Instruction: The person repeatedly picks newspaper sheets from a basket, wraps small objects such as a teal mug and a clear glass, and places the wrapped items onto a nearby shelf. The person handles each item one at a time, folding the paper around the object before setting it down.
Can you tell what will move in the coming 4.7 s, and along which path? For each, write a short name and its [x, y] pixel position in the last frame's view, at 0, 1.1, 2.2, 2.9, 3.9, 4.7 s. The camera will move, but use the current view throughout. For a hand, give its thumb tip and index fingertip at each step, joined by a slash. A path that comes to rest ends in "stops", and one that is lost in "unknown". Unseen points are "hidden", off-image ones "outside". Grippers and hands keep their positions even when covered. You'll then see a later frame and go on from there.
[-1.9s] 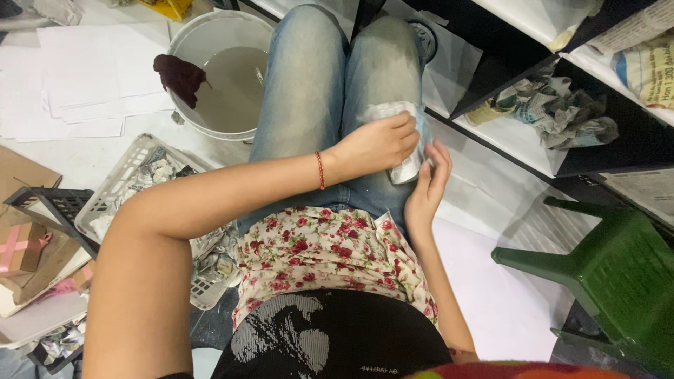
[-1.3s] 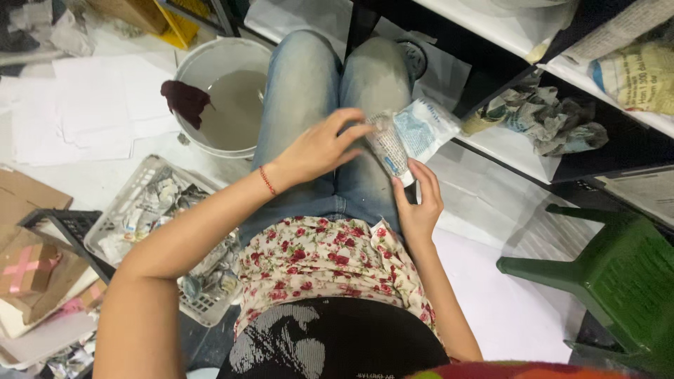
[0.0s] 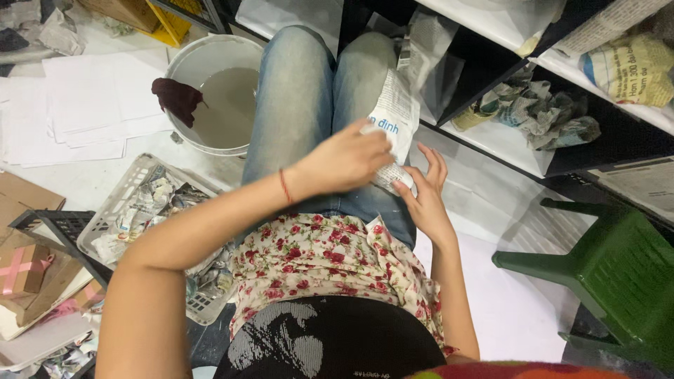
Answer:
clear drinking glass: [391, 175] [382, 177] [374, 162] [381, 168] [381, 150] [374, 154]
long newspaper strip: [398, 116] [387, 96] [377, 113] [369, 147] [374, 131] [385, 124]
left hand: [368, 179]/[385, 159] [372, 162]/[378, 157] [380, 164]/[379, 149] [390, 166]/[327, 105] [401, 170]/[319, 101] [393, 168]/[387, 130]
right hand: [393, 184]/[400, 173] [373, 192]/[391, 170] [382, 183]/[384, 172] [391, 194]/[386, 173] [383, 189]/[408, 166] [379, 196]/[400, 160]

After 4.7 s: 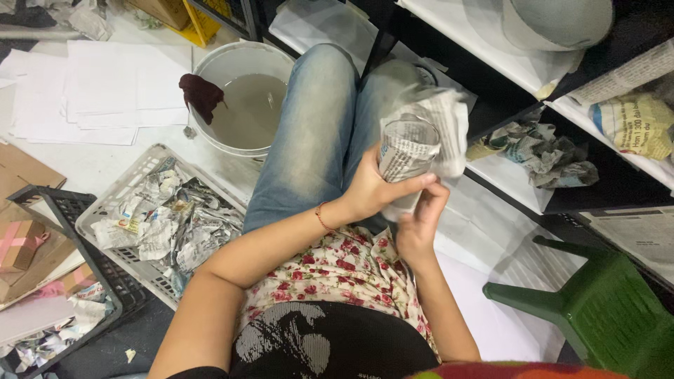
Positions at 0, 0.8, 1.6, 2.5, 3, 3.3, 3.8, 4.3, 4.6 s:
clear drinking glass: [404, 168] [386, 172] [390, 196] [418, 193] [407, 201] [419, 208] [419, 215] [424, 209] [416, 209]
long newspaper strip: [419, 142] [444, 149] [382, 139] [423, 124] [434, 148] [441, 149] [422, 128] [429, 157] [434, 173]
left hand: [425, 182]/[421, 147] [407, 180]/[408, 147] [410, 174]/[421, 168] [365, 123]/[401, 114] [426, 147]/[438, 136] [429, 149]/[433, 129] [414, 124]/[408, 95] [392, 153]/[380, 118] [415, 173]/[422, 153]
right hand: [404, 207]/[424, 178] [494, 185]/[493, 162] [465, 179]/[480, 163] [425, 175]/[458, 161] [426, 199]/[463, 166] [459, 205]/[438, 171] [460, 194]/[416, 174] [457, 189]/[445, 169] [438, 197]/[444, 162]

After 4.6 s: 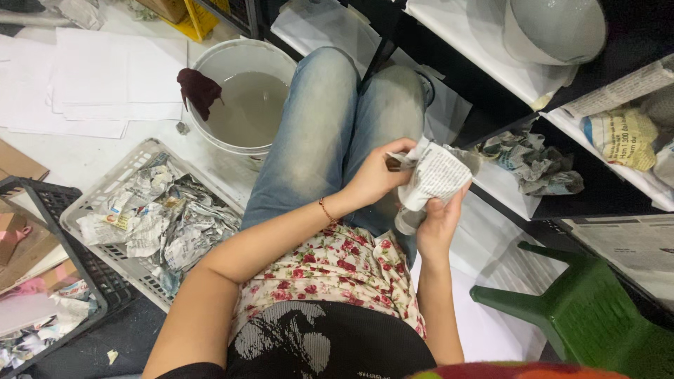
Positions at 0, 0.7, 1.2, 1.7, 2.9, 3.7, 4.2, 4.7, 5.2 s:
clear drinking glass: [415, 211] [413, 209] [408, 212] [413, 212] [480, 213] [527, 195] hidden hidden hidden
long newspaper strip: [433, 176] [430, 187] [418, 195] [426, 202] [542, 210] [570, 193] [541, 181] [544, 160] [544, 160]
left hand: [413, 176]/[421, 156] [408, 203]/[415, 189] [406, 187]/[411, 173] [412, 218]/[399, 210] [475, 224]/[494, 216] [472, 207]/[473, 194] [495, 186]/[491, 176] [490, 191]/[484, 182] [531, 218]/[544, 210]
right hand: [437, 200]/[443, 165] [415, 204]/[431, 166] [402, 206]/[416, 172] [403, 203]/[414, 177] [463, 217]/[497, 206] [516, 191]/[538, 193] [502, 167]/[522, 177] [503, 187]/[523, 185] [555, 211]/[555, 197]

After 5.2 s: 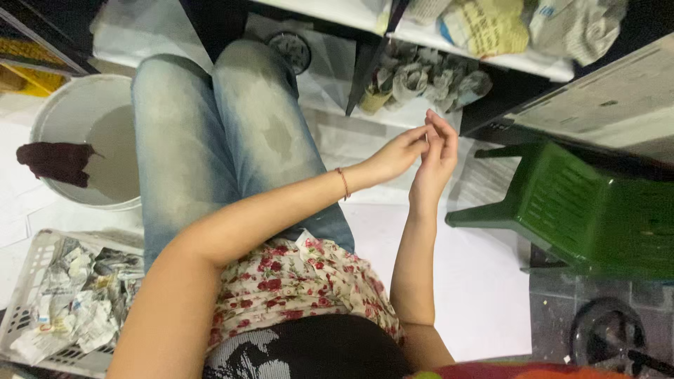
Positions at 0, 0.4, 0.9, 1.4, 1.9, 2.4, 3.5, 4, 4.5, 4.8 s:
crumpled newspaper sheet with blue headline: hidden hidden hidden hidden hidden [90, 341] [58, 351] outside [25, 280] [40, 266]
left hand: [427, 144]/[439, 129] [404, 151]/[414, 117] [436, 76]/[463, 37] [387, 132]/[400, 120] [164, 209]/[165, 175] [105, 329]/[66, 338] [46, 368]/[78, 334] [69, 324]/outside [34, 278]/[56, 256] outside
right hand: [436, 131]/[433, 116] [421, 117]/[440, 85] [461, 31]/outside [372, 151]/[402, 120] [177, 183]/[168, 166] [93, 301]/[100, 304] [68, 365]/[61, 352] [13, 289]/[4, 292] [47, 295]/[23, 288] [122, 224]/[86, 198]

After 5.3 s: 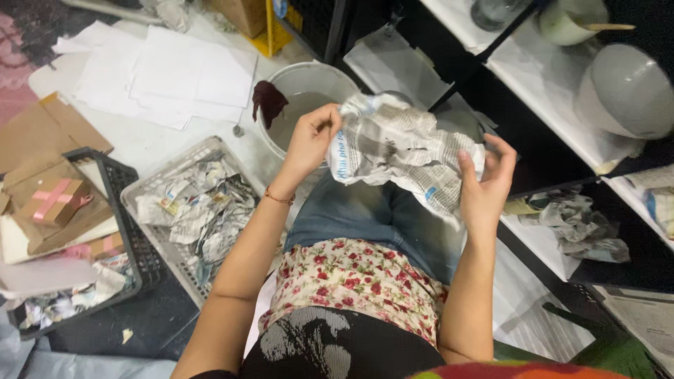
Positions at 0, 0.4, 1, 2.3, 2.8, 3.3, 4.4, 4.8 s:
crumpled newspaper sheet with blue headline: [405, 153] [418, 137] [379, 160] [342, 44] [352, 42] [329, 7] [459, 117] [362, 171]
teal mug: hidden hidden hidden hidden hidden outside [427, 222] [436, 236]
left hand: [337, 123]/[334, 130] [379, 141]/[369, 88] [330, 145]/[337, 128] outside/[406, 6] [407, 11]/[410, 5] [376, 4]/outside [400, 95]/[483, 49] [377, 140]/[428, 117]
right hand: [459, 154]/[486, 136] [465, 152]/[488, 137] [434, 150]/[444, 134] unknown

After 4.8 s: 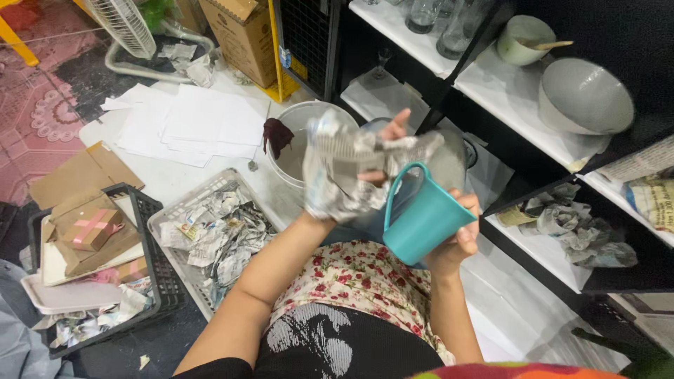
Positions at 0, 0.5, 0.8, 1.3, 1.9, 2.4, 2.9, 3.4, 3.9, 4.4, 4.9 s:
crumpled newspaper sheet with blue headline: [358, 168] [335, 194] [348, 206] [346, 198] [344, 203] [342, 198] [343, 197] [344, 197] [343, 198] [368, 191] [381, 180]
teal mug: [427, 221] [403, 219] [406, 224] [411, 212] [401, 215] [397, 213] [392, 208] [392, 208] [398, 201] [424, 195] [404, 180]
left hand: [368, 143]/[408, 121] [384, 165]/[411, 159] [393, 169]/[411, 161] [349, 183]/[376, 171] [342, 188]/[368, 174] [339, 188]/[363, 172] [337, 184]/[364, 169] [352, 168]/[391, 166] [362, 173]/[386, 165] [367, 179]/[384, 166] [377, 183]/[372, 165]
right hand: [461, 227]/[451, 214] [434, 222]/[433, 211] [426, 221]/[432, 210] [441, 214]/[439, 206] [416, 212]/[428, 202] [431, 196]/[428, 194] [423, 195]/[434, 196] [427, 197]/[418, 180] [383, 215]/[434, 174] [399, 202]/[455, 176] [388, 214]/[423, 176]

